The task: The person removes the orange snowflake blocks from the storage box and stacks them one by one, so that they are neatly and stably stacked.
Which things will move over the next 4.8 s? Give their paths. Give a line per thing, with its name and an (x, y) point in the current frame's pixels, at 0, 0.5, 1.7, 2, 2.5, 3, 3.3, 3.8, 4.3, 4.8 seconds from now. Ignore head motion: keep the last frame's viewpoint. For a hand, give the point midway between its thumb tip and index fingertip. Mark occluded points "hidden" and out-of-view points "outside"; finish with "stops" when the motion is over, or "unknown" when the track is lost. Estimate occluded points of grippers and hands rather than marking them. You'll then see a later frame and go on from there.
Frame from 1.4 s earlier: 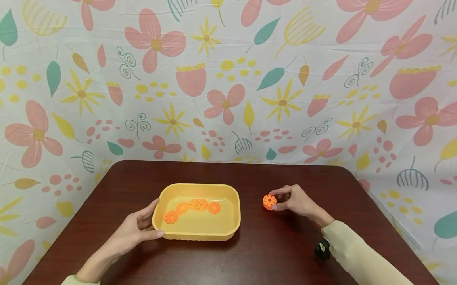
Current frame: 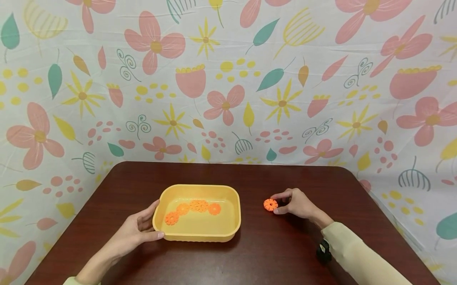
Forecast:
right hand: (280, 205) (279, 205) (260, 203) (249, 203) (232, 204) (217, 206) (211, 207) (208, 208) stops

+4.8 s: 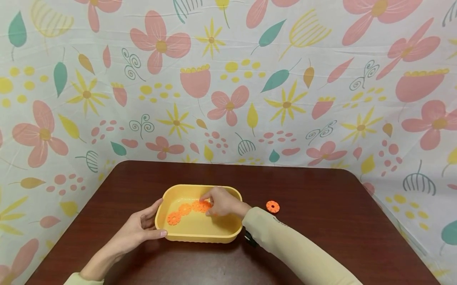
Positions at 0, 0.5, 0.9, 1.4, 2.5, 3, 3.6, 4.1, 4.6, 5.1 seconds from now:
orange snowflake block: (204, 207) (202, 213) (202, 214) (202, 215) (200, 216) (199, 216) (202, 212) (215, 207) (240, 199) (267, 200)
right hand: (210, 208) (206, 215) (209, 214) (210, 216) (209, 218) (209, 217) (212, 213) (222, 208) (248, 201) (276, 200)

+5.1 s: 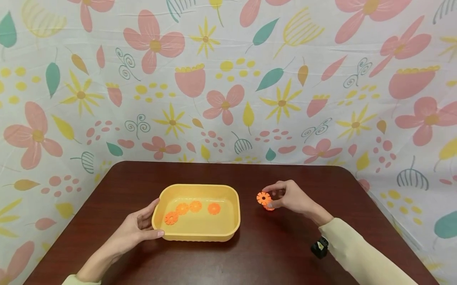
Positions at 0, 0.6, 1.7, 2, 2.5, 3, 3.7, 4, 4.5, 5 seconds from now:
right hand: (272, 198) (280, 203) (278, 204) (278, 204) (278, 203) (262, 204) (227, 210) (219, 213) (218, 213) (222, 208)

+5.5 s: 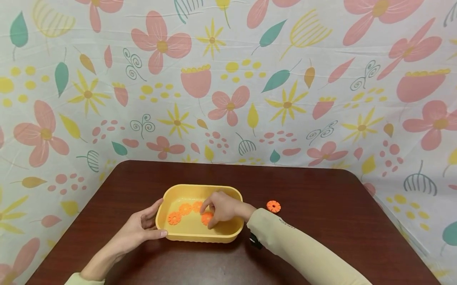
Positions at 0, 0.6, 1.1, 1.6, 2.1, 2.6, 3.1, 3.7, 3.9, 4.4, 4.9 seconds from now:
orange snowflake block: (208, 219) (204, 221) (204, 222) (204, 222) (202, 219) (202, 216) (208, 212) (222, 208) (228, 206) (243, 205) (261, 204)
right hand: (213, 221) (213, 221) (214, 223) (213, 224) (210, 220) (210, 216) (217, 212) (230, 207) (235, 206) (251, 206) (270, 205)

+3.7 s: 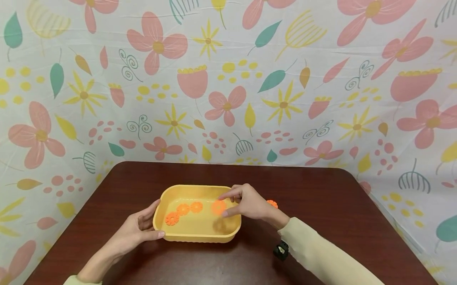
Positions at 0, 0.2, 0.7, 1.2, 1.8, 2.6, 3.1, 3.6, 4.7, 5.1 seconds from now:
orange snowflake block: (219, 207) (225, 206) (240, 205) (258, 203) (271, 203) stops
right hand: (227, 207) (233, 206) (248, 205) (267, 204) (280, 203) (281, 204) (281, 205) (281, 205) (259, 206) (236, 207)

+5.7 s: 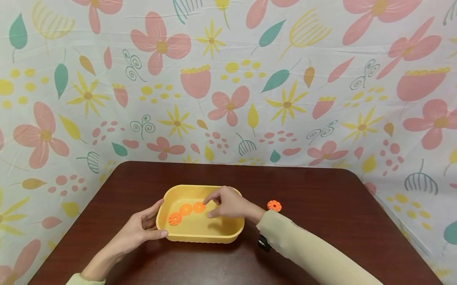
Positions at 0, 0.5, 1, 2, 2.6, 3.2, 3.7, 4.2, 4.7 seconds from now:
orange snowflake block: (199, 208) (199, 208) (200, 207) (201, 215) stops
right hand: (213, 211) (207, 211) (206, 210) (208, 217) stops

